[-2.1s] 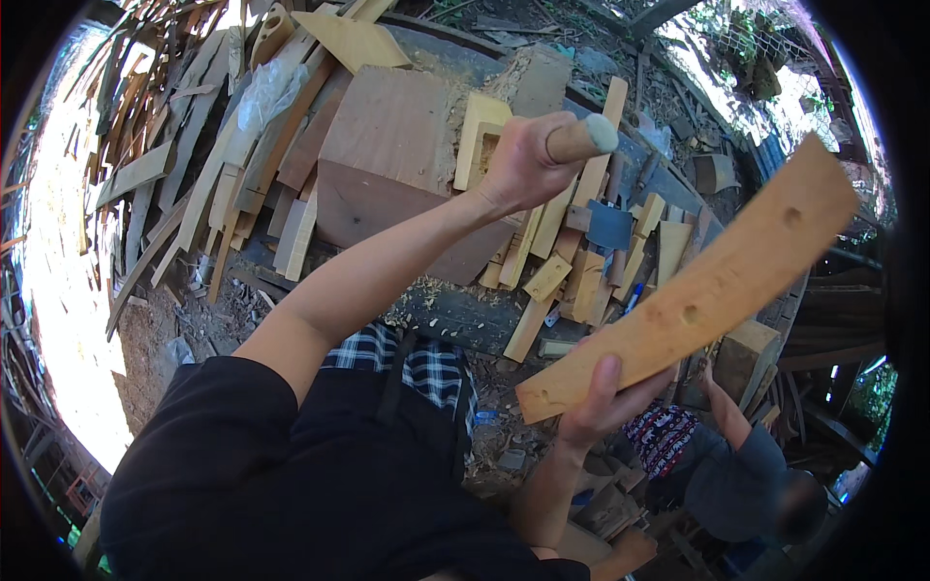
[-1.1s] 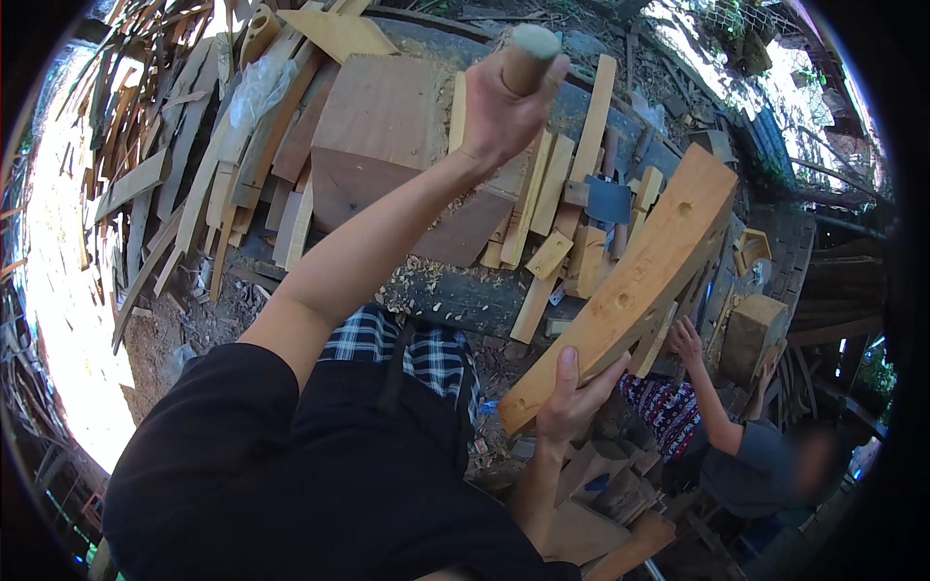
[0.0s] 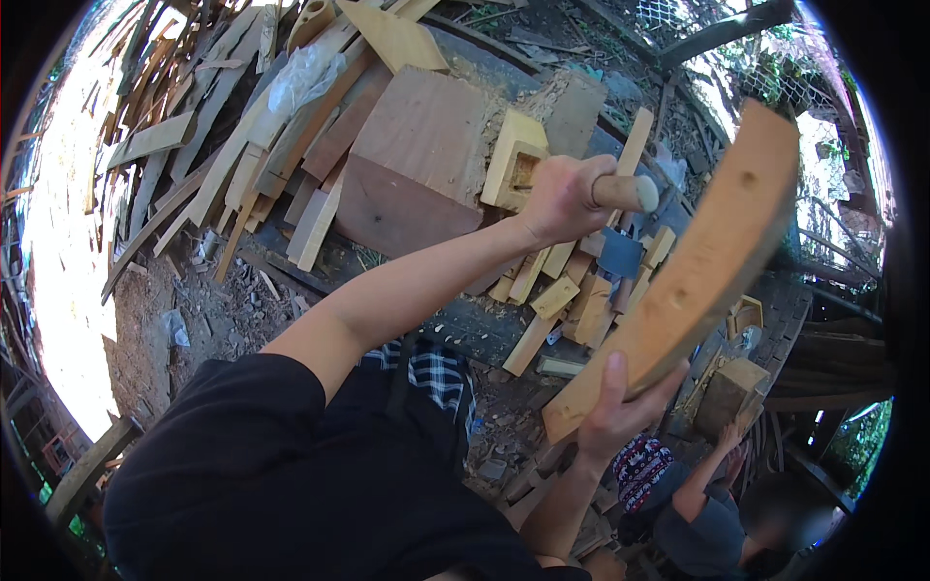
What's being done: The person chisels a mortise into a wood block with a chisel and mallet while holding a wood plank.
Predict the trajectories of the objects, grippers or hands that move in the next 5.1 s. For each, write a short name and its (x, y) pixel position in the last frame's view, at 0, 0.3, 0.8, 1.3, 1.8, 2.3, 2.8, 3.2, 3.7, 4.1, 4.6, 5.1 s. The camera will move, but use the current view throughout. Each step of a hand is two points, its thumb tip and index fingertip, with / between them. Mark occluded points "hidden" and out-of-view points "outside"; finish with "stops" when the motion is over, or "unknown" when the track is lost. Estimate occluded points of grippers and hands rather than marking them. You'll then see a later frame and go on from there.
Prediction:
wooden-handled chisel: (599, 190) (602, 248) (602, 119) (594, 120) (584, 114) (594, 120) (600, 172) (617, 240) (591, 101) (570, 101) (591, 129) (603, 163)
curved wooden plank with holes: (697, 276) (666, 306) (647, 335) (653, 324) (659, 312) (659, 310) (666, 263) (675, 296) (647, 336) (642, 328) (689, 328) (725, 278)
left hand: (619, 194)/(609, 185) (621, 242)/(603, 236) (637, 133)/(610, 142) (627, 129)/(598, 142) (620, 124)/(594, 137) (630, 128)/(595, 146) (628, 180)/(621, 172) (626, 246)/(618, 235) (634, 120)/(606, 136) (609, 108)/(578, 130) (628, 139)/(604, 145) (639, 174)/(623, 166)
right hand: (620, 356)/(672, 332) (589, 371)/(640, 355) (573, 388)/(621, 378) unknown

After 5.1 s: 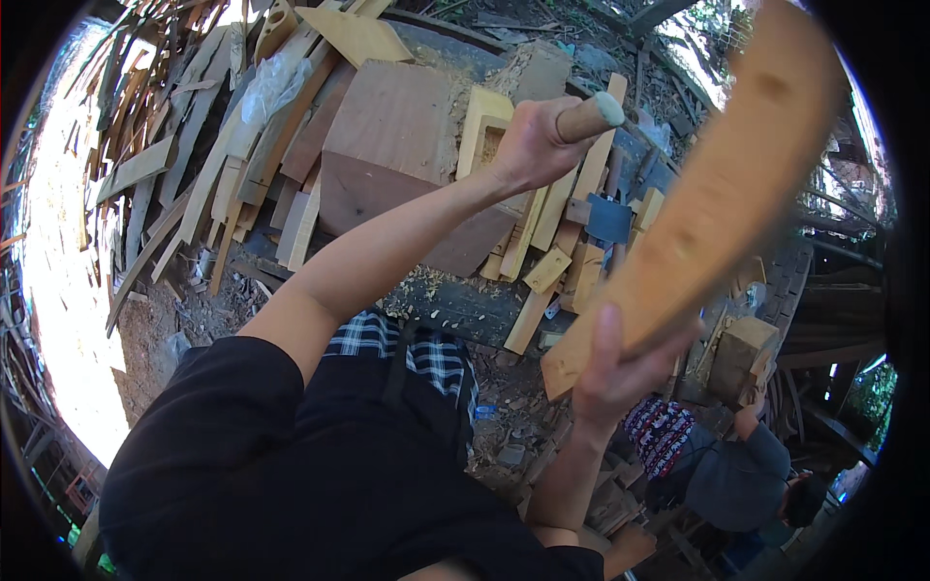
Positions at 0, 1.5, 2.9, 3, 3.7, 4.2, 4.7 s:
wooden-handled chisel: (568, 126) (529, 83) (524, 80) (530, 82) (585, 174) (544, 194) (519, 86)
curved wooden plank with holes: (705, 218) (617, 285) (628, 298) (624, 293) (734, 307) (603, 308) (595, 288)
left hand: (605, 132)/(589, 127) (566, 85)/(547, 101) (560, 80)/(538, 101) (564, 85)/(542, 104) (599, 178)/(584, 166) (579, 188)/(551, 193) (554, 80)/(528, 104)
right hand: (622, 324)/(679, 283) (555, 352)/(600, 330) (561, 361)/(599, 342) (560, 357)/(593, 339) (628, 340)/(684, 312) (559, 364)/(589, 342) (551, 342)/(578, 322)

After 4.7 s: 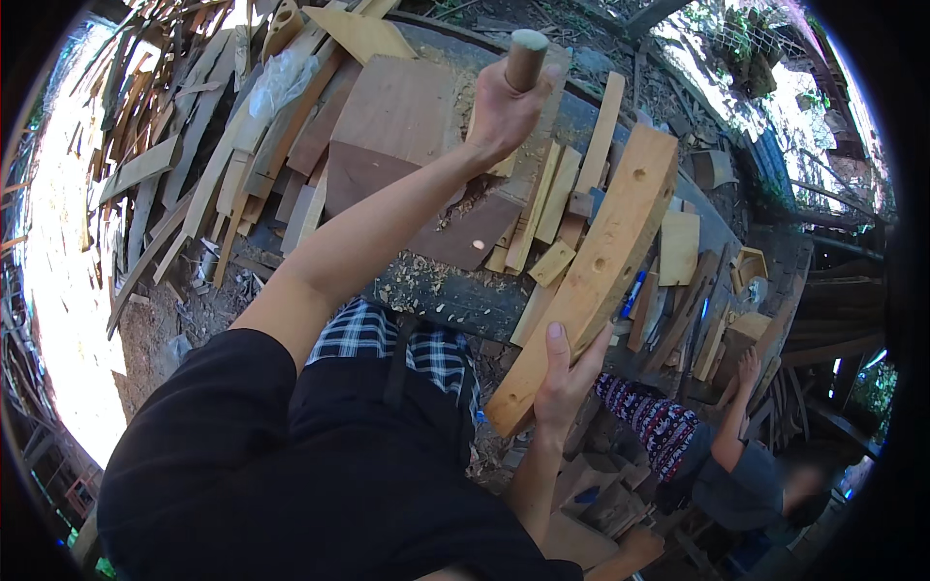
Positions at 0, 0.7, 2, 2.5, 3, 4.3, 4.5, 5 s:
wooden-handled chisel: (520, 76) (562, 124) (526, 65) (538, 74) (590, 133) (504, 45) (521, 56) (580, 131)
curved wooden plank with holes: (602, 269) (624, 175) (616, 285) (630, 276) (730, 274) (664, 262) (665, 270) (720, 265)
left hand: (554, 69)/(529, 93) (591, 124)/(580, 116) (561, 66)/(537, 91) (576, 76)/(551, 102) (609, 138)/(602, 130) (528, 39)/(517, 68) (552, 54)/(537, 77) (602, 133)/(592, 129)
right hand: (560, 323)/(585, 304) (608, 273)/(668, 247) (571, 342)/(598, 325) (583, 330)/(610, 313) (648, 337)/(675, 311) (589, 335)/(637, 315) (589, 340)/(640, 322) (638, 340)/(682, 315)

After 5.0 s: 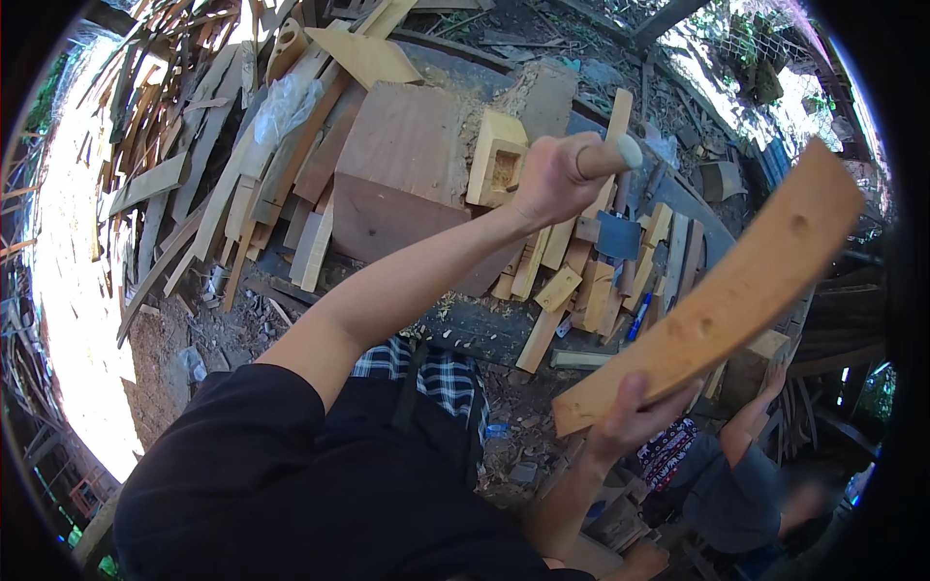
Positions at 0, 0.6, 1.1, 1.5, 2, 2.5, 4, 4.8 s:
wooden-handled chisel: (589, 163) (615, 216) (605, 234) (553, 105) (547, 88) (588, 159) (603, 232) (604, 203)
curved wooden plank with holes: (724, 305) (732, 344) (680, 319) (651, 329) (642, 317) (727, 378) (665, 306) (715, 331)
left hand: (610, 165)/(600, 161) (621, 218)/(616, 204) (620, 236)/(606, 230) (602, 121)/(577, 137) (582, 86)/(555, 110) (618, 163)/(603, 158) (624, 234)/(608, 224) (612, 204)/(606, 191)
right hand: (637, 380)/(684, 352) (630, 391)/(665, 355) (622, 370)/(655, 358) (607, 375)/(632, 362) (598, 359)/(618, 343) (662, 379)/(692, 333) (602, 370)/(640, 351) (612, 371)/(665, 342)

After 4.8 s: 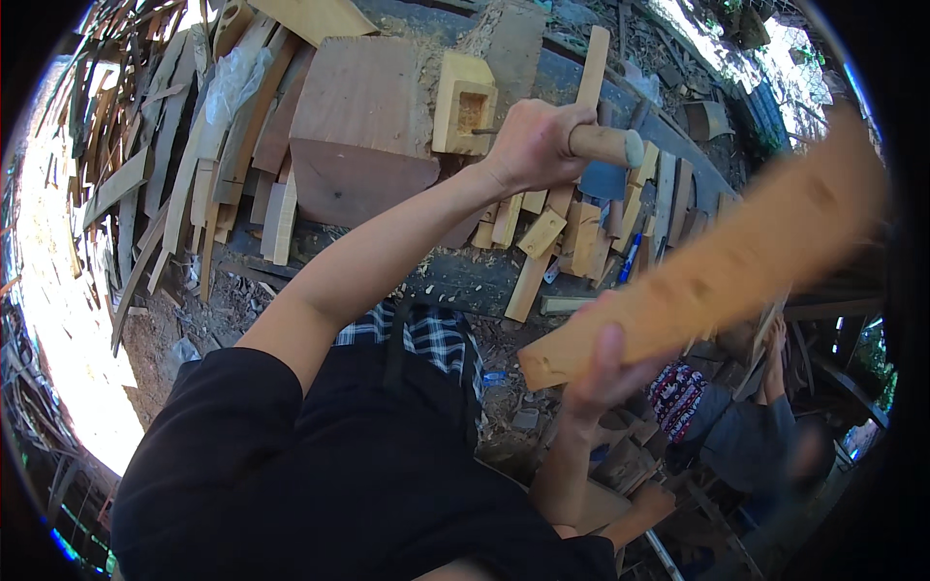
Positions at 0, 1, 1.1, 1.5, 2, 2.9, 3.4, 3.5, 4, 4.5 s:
wooden-handled chisel: (580, 141) (446, 24) (461, 25) (526, 73) (571, 206) (513, 41) (549, 103) (561, 106) (506, 246) (480, 34)
curved wooden plank with holes: (712, 279) (610, 279) (611, 273) (722, 334) (657, 216) (641, 269) (614, 187) (734, 247) (628, 244) (632, 247)
left hand: (589, 142)/(580, 128) (485, 6)/(473, 38) (499, 11)/(482, 45) (570, 75)/(547, 78) (585, 203)/(576, 191) (556, 49)/(533, 62) (581, 115)/(570, 102) (578, 120)/(570, 106) (548, 240)/(529, 226) (522, 24)/(495, 59)
right hand: (601, 325)/(657, 290) (562, 333)/(587, 313) (561, 329)/(588, 307) (635, 357)/(673, 303) (590, 333)/(643, 287) (573, 342)/(616, 314) (588, 287)/(637, 253) (623, 315)/(672, 271) (567, 320)/(613, 290) (573, 313)/(606, 290)

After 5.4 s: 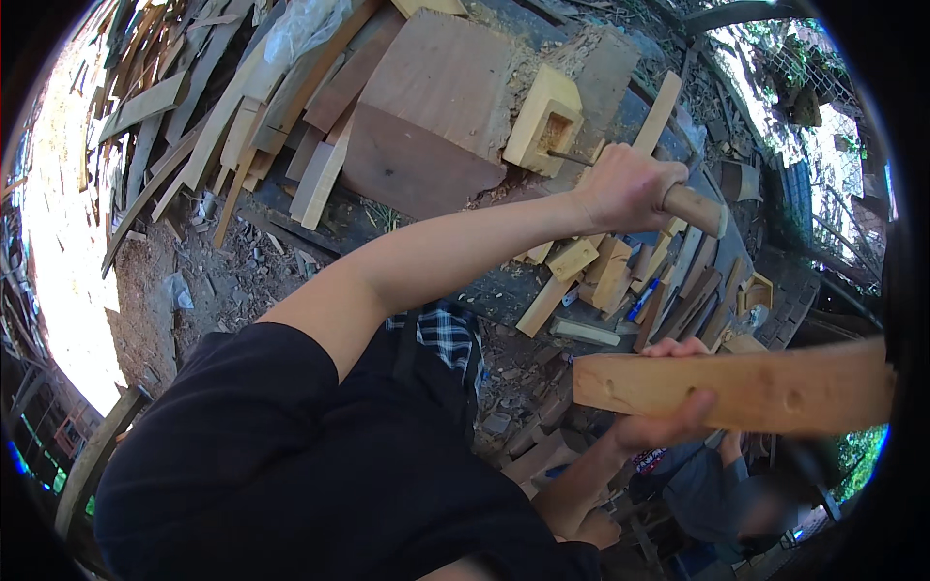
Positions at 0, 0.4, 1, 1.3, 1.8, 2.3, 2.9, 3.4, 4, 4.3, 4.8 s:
wooden-handled chisel: (670, 198) (656, 234) (619, 52) (628, 86) (669, 200) (658, 196) (575, 27) (593, 72) (666, 181) (673, 198) (641, 140)
curved wooden plank with holes: (734, 392) (702, 288) (660, 326) (666, 315) (716, 294) (717, 341) (677, 335) (675, 322) (713, 256) (741, 358) (689, 274)
left hand: (667, 204)/(665, 185) (653, 236)/(650, 223) (657, 63)/(625, 79) (661, 109)/(635, 111) (659, 206)/(666, 190) (654, 207)/(652, 189) (628, 23)/(600, 52) (636, 80)/(609, 103) (663, 191)/(667, 174) (663, 204)/(670, 186) (653, 141)/(643, 134)
right hand: (678, 386)/(704, 333) (639, 335)/(684, 329) (617, 351)/(637, 337) (623, 348)/(648, 331) (657, 340)/(698, 331) (647, 353)/(683, 331) (629, 363)/(662, 343) (621, 361)/(659, 338) (674, 329)/(713, 315) (700, 351)/(718, 315) (649, 312)/(664, 289)

